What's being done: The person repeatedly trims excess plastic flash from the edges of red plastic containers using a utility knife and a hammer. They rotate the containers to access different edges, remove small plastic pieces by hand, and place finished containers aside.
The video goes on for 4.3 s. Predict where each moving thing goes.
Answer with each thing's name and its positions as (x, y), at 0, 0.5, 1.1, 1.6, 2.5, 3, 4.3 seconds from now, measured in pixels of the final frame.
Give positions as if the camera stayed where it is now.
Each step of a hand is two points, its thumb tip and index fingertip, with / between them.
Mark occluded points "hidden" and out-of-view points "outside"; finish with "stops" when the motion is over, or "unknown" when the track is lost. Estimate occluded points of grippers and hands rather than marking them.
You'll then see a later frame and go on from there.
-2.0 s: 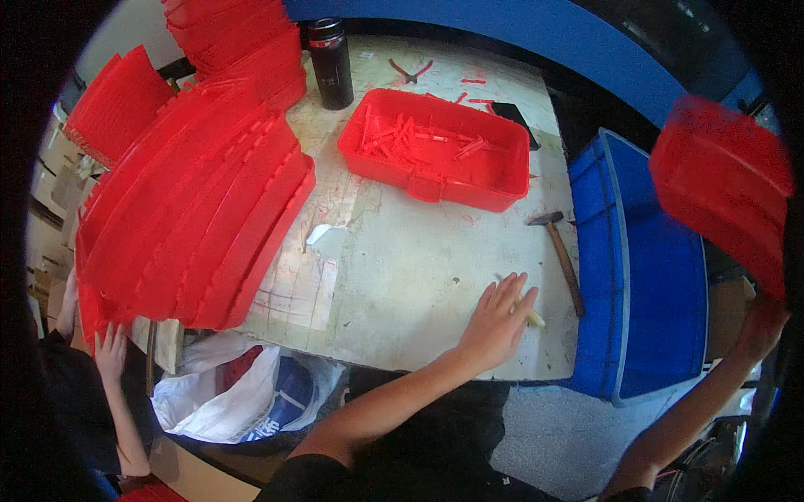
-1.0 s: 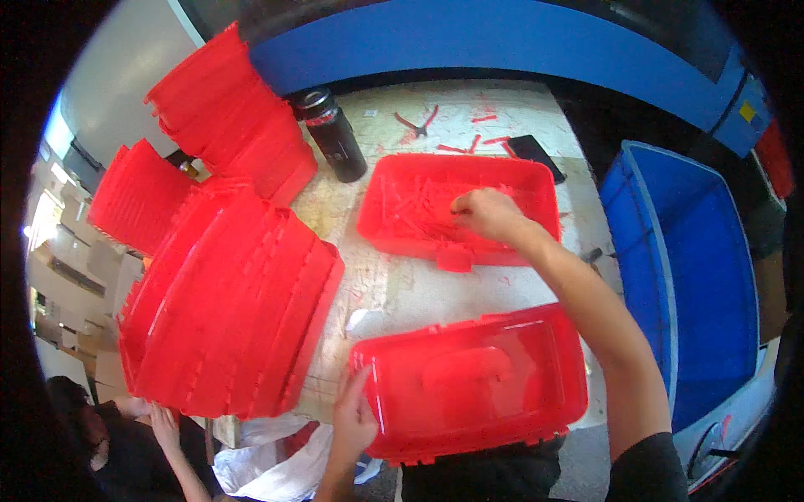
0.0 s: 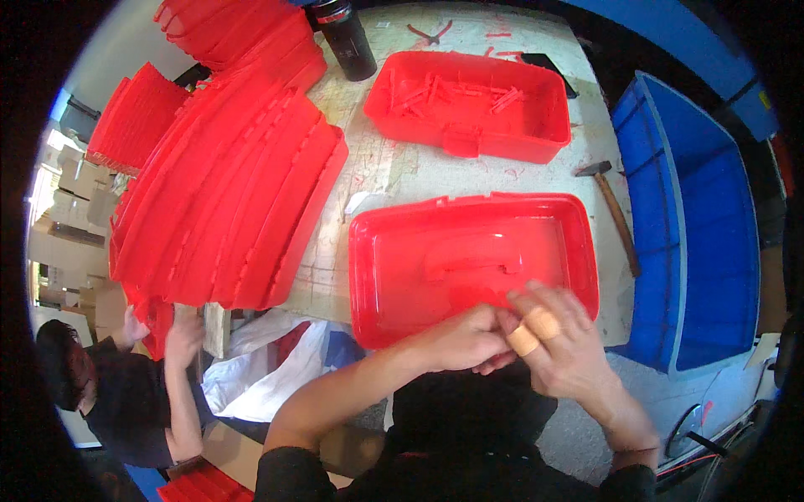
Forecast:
red plastic toolbox lid: (472, 266) (479, 276) (474, 331) (478, 327) (520, 319) (521, 330) (469, 313)
small red plastic strip: (565, 193) (616, 314) hidden hidden hidden hidden hidden
left hand: (516, 332)/(514, 348) (561, 232)/(573, 225) (492, 231)/(489, 211) (495, 232)/(484, 219) (499, 234)/(488, 226) (497, 234)/(492, 232) (403, 248)/(387, 241)
right hand: (528, 338)/(515, 307) (607, 320)/(607, 315) (518, 238)/(530, 240) (514, 238)/(527, 243) (518, 226)/(506, 237) (519, 230)/(510, 241) (447, 108)/(440, 107)

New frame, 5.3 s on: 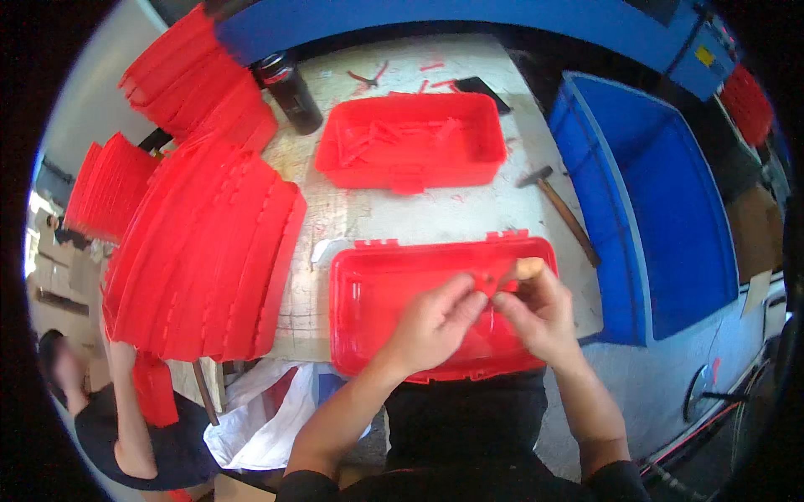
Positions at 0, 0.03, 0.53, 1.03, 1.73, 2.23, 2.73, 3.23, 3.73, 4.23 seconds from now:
red plastic toolbox lid: (433, 305) (433, 305) (447, 315) (439, 334) (440, 342) (441, 339) (437, 341) (439, 344) (446, 345) (447, 344)
small red plastic strip: (491, 289) (495, 291) (611, 288) hidden hidden hidden hidden hidden hidden hidden
left hand: (472, 298)/(478, 276) (480, 306)/(487, 284) (539, 277)/(562, 275) (424, 235)/(419, 221) (441, 261)/(437, 239) (441, 254)/(429, 243) (435, 257)/(428, 249) (436, 255)/(428, 247) (434, 248)/(427, 242) (431, 247)/(429, 241)
right hand: (493, 290)/(503, 272) (493, 297)/(503, 275) (612, 291)/(597, 293) (476, 253)/(480, 252) (462, 256)/(469, 257) (457, 253)/(470, 255) (458, 258)/(457, 274) (455, 252)/(448, 266) (453, 246)/(447, 258) (446, 245)/(450, 256)

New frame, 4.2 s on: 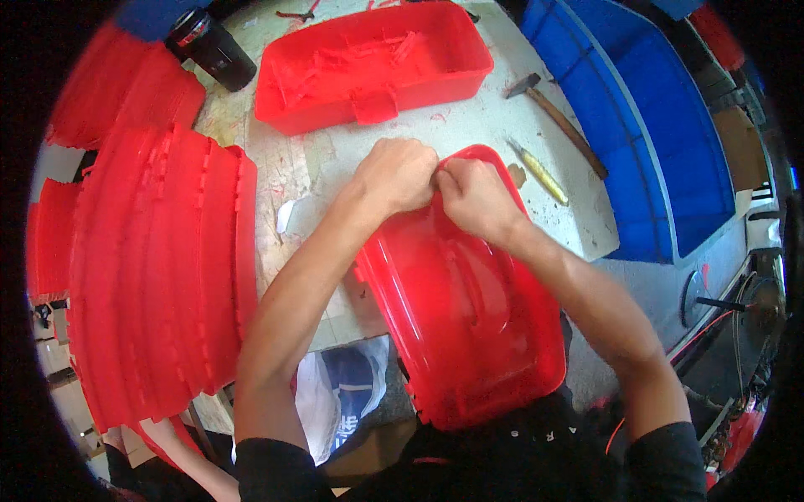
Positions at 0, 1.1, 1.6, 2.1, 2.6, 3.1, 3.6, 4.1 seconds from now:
red plastic toolbox lid: (464, 291) (471, 286) (466, 277) (513, 264) (526, 249) (525, 255) (528, 246) (403, 271)
left hand: (419, 181)/(415, 174) (410, 181)/(416, 170) (436, 155)/(445, 150) (413, 202)/(415, 171) (414, 242)/(411, 213) (415, 304)/(433, 278) (444, 303)/(406, 236) (425, 153)/(453, 132)
right hand: (440, 175)/(445, 186) (440, 194)/(445, 187) (432, 197)/(438, 197) (418, 255)/(420, 261) (447, 296)/(450, 294) (450, 306)/(454, 303) (491, 285)/(478, 266) (540, 187)/(537, 181)

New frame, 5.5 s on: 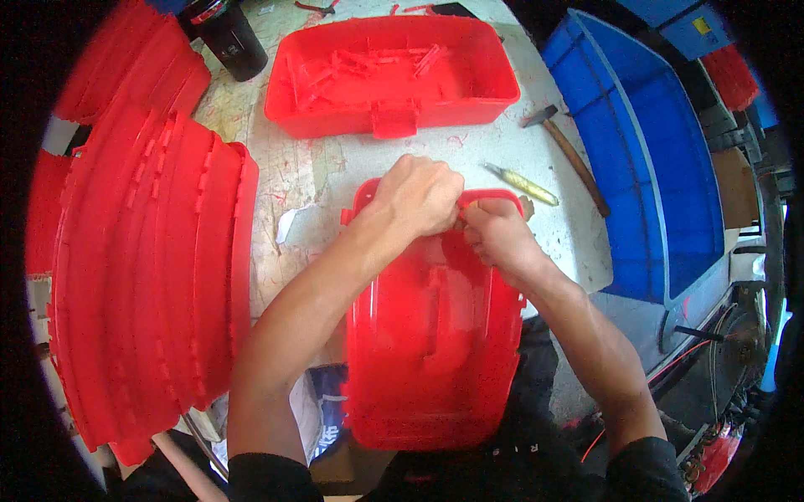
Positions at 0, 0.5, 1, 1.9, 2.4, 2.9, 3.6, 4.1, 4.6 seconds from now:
red plastic toolbox lid: (433, 320) (438, 319) (441, 321) (453, 322) (459, 325) (469, 325) (472, 325) (473, 332) (460, 319)
left hand: (439, 206)/(434, 201) (436, 202)/(431, 196) (441, 203)/(436, 195) (439, 218)/(466, 194) (449, 215)/(474, 192) (454, 218)/(480, 195) (464, 211)/(469, 198) (467, 212)/(463, 199) (334, 410)/(315, 377)
right hand: (467, 211)/(460, 227) (466, 205)/(455, 218) (473, 196)/(470, 202) (467, 207)/(456, 216) (479, 197)/(480, 200) (478, 201)/(476, 209) (491, 215)/(483, 219) (506, 217)/(509, 187) (521, 213)/(522, 193)

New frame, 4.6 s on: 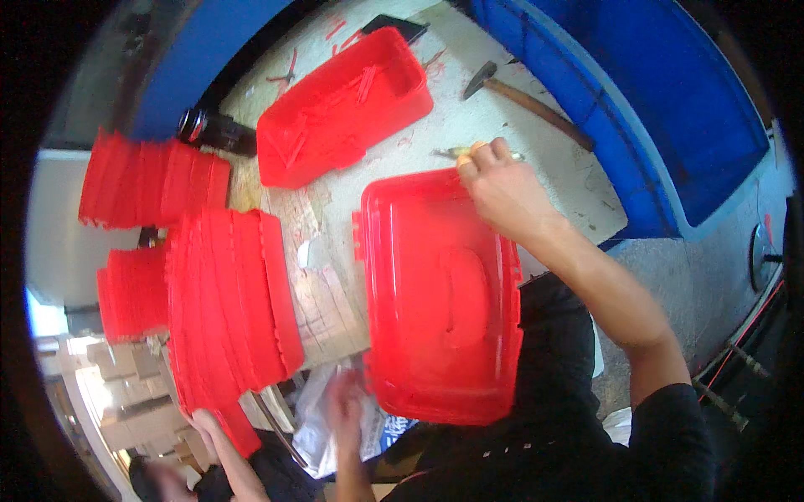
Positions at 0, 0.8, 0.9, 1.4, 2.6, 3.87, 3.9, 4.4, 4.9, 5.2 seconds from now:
red plastic toolbox lid: (441, 299) (407, 232) (408, 222) (408, 210) (410, 205) (408, 204) (411, 202) (456, 184) (494, 161) (490, 148)
wooden-handled hammer: (534, 108) hidden hidden hidden hidden hidden hidden (549, 327) (519, 307) (514, 308)
small red plastic strip: hidden hidden hidden (521, 303) (501, 321) (493, 324) (494, 323) (502, 321) stops
left hand: (356, 389)/(349, 365) (170, 338)/(142, 231) (211, 332)/(191, 267) (440, 310)/(434, 300) (477, 302)/(496, 297) (477, 305)/(483, 299) (478, 304)/(484, 298) (484, 302)/(493, 293) stops
right hand: (478, 184)/(472, 165) (512, 271)/(504, 250) (515, 269)/(505, 254) (524, 312)/(522, 295) (550, 323)/(567, 305) (535, 127)/(536, 108) (539, 125)/(540, 108) (571, 349)/(570, 319) (540, 324)/(536, 295) (540, 327)/(535, 296)

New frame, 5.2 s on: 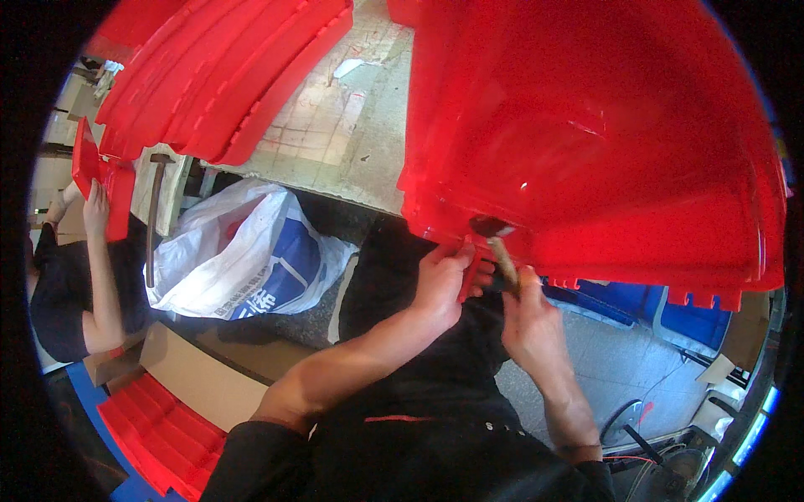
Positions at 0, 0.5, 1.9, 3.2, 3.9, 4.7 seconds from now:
red plastic toolbox lid: (584, 144) (569, 157) (438, 136) (473, 178) (469, 180) (427, 186)
wooden-handled hammer: (506, 265) (532, 337) (591, 218) stops
yellow utility knife: hidden hidden (653, 169) (536, 241) (538, 247) (569, 237)
small red plastic strip: (470, 275) (465, 276) (501, 209) (523, 195) (527, 194) hidden
left hand: (466, 241)/(478, 245) (463, 245)/(472, 245) (502, 137)/(523, 128) (534, 147)/(512, 134) (540, 145)/(510, 132) (554, 146)/(527, 134)
right hand: (503, 300)/(521, 271) (542, 354)/(554, 323) (643, 166)/(631, 147) (542, 237)/(530, 243) (541, 249)/(531, 254) (572, 239)/(575, 245)

